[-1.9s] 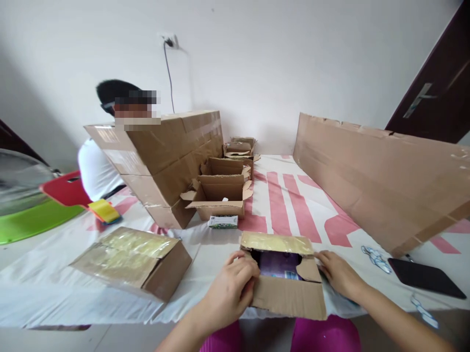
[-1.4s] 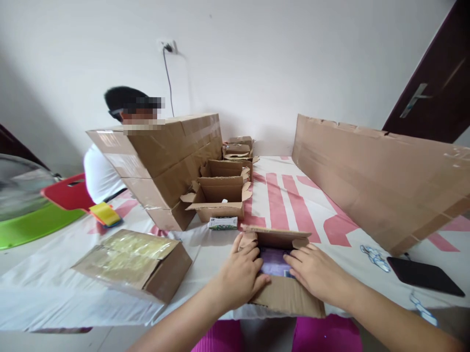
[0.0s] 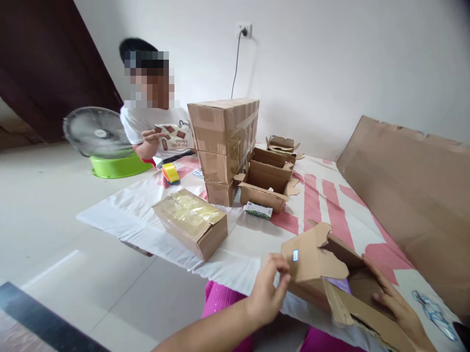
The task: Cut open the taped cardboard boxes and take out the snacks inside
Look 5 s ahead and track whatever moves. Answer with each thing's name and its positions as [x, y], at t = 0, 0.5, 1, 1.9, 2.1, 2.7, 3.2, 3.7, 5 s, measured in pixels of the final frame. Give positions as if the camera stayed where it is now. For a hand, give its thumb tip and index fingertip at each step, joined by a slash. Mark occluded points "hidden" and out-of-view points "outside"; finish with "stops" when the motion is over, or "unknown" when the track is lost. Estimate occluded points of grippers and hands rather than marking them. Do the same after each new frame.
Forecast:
small cardboard box with rounded side flaps: [334, 286] [327, 282] [318, 284] [320, 287] [322, 287] [323, 285] [321, 283] [330, 286] [318, 286]
purple tissue pack: [339, 284] [339, 284] [339, 284] [339, 284] [339, 284] [339, 284] [339, 284] [339, 284] [311, 283]
small white sticker: [295, 255] [286, 257] [272, 259] [273, 256] [265, 230] hidden hidden hidden [252, 200]
left hand: [287, 278]/[290, 270] [291, 264]/[283, 255] [276, 263]/[269, 257] [273, 261]/[267, 259] [267, 233]/[262, 232] [284, 235]/[287, 238] [281, 234]/[283, 235] [307, 253]/[305, 252] [284, 318]/[281, 290]
right hand: [373, 287]/[365, 259] [366, 285]/[355, 257] [352, 281]/[341, 254] [353, 280]/[344, 254] [353, 280]/[342, 255] [352, 279]/[341, 253] [352, 279]/[342, 254] [353, 279]/[341, 254] [316, 300]/[311, 266]

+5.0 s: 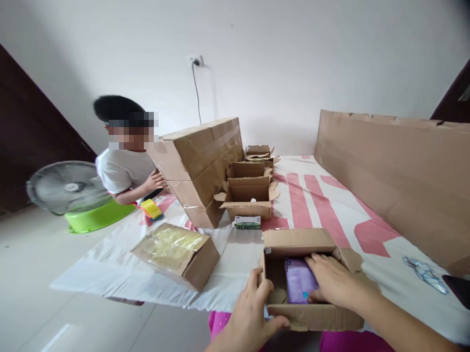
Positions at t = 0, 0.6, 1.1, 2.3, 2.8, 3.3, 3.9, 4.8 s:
small cardboard box with rounded side flaps: [308, 282] [309, 281] [256, 235] [251, 237] [251, 237] [251, 237] [251, 229] [253, 199]
purple tissue pack: [303, 281] [307, 283] [358, 267] [312, 199] [324, 226] [276, 274] [256, 262] [255, 224]
left hand: [283, 325]/[275, 297] [275, 314]/[276, 297] [230, 252]/[232, 251] [312, 206]/[295, 183] [311, 250]/[294, 210] [264, 285]/[261, 259] [246, 271]/[233, 253] [249, 231]/[239, 222]
right hand: [313, 296]/[304, 263] [320, 267]/[309, 275] [389, 262]/[380, 253] [328, 200]/[326, 189] [330, 238]/[323, 226] [284, 284]/[287, 256] [272, 267]/[281, 243] [273, 269]/[269, 255]

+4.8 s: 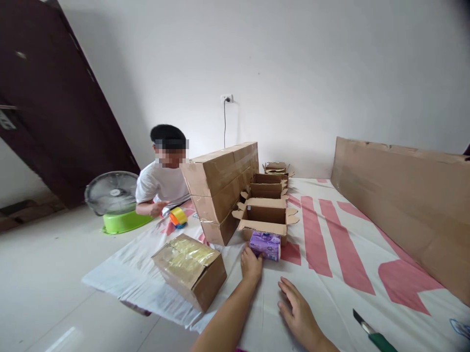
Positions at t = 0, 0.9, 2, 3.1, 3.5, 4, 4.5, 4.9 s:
cardboard box with yellow tape: [190, 270] [200, 271] [324, 306] [325, 308] [315, 305] [321, 308] [322, 306] [321, 310]
green utility knife: [376, 335] [376, 335] outside [389, 308] [319, 298] [368, 310] [410, 314] [398, 350]
left hand: [259, 253]/[250, 242] [176, 250]/[176, 251] [280, 289]/[277, 285] [281, 284]/[280, 293] [281, 285]/[280, 294] [280, 287]/[279, 295] [283, 290]/[280, 290] [276, 295]/[279, 309]
right hand: [282, 302]/[277, 283] [277, 312]/[276, 292] outside/[381, 337] [395, 323]/[379, 289] [338, 313]/[304, 289] [400, 334]/[352, 299] [416, 327]/[395, 298] [395, 336]/[384, 323]

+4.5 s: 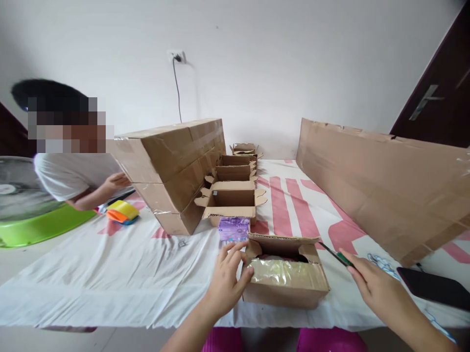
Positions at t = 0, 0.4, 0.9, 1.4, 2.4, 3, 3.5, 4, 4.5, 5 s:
cardboard box with yellow tape: [284, 272] [283, 277] [283, 282] [287, 283] [285, 281] [280, 278] [281, 280] [283, 281] [284, 276] [282, 276]
green utility knife: [347, 261] [337, 287] hidden hidden hidden hidden hidden hidden hidden hidden
left hand: [250, 267]/[247, 268] [242, 275]/[246, 285] [254, 295]/[265, 296] [263, 284]/[264, 289] [272, 287]/[267, 268] [255, 294]/[235, 251] [247, 295]/[217, 250] [265, 314]/[259, 238] [244, 306]/[240, 246] [241, 324]/[250, 254]
right hand: [350, 269]/[338, 251] [336, 278]/[330, 270] [295, 301]/[290, 288] [320, 272]/[306, 273] [315, 263]/[310, 249] [301, 293]/[301, 239] [309, 295]/[303, 243] [308, 292]/[304, 243] [322, 256]/[316, 243] [287, 277]/[279, 265]

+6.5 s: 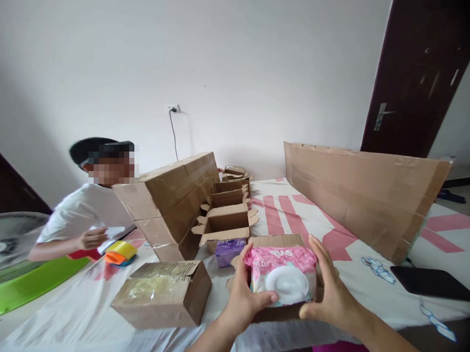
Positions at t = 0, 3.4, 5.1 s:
cardboard box with yellow tape: [278, 274] [239, 255] [235, 242]
pink wet wipes pack with white lid: [283, 277] [257, 293] [246, 272]
right hand: [300, 304]/[308, 244] [274, 308]/[275, 284] [256, 282]/[258, 259]

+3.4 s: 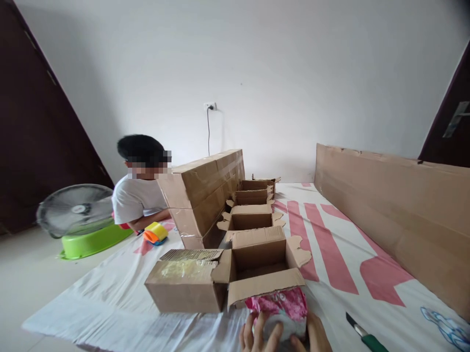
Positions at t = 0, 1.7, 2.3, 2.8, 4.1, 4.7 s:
cardboard box with yellow tape: [261, 263] [259, 249] [249, 235] [243, 225] stops
pink wet wipes pack with white lid: [278, 313] [266, 284] [252, 265] [243, 253] stops
taped cardboard box with exposed corrugated flap: [188, 280] [187, 277] [165, 290] [173, 300] [303, 324] [302, 324]
right hand: [294, 336]/[297, 307] [276, 299]/[279, 271] unknown

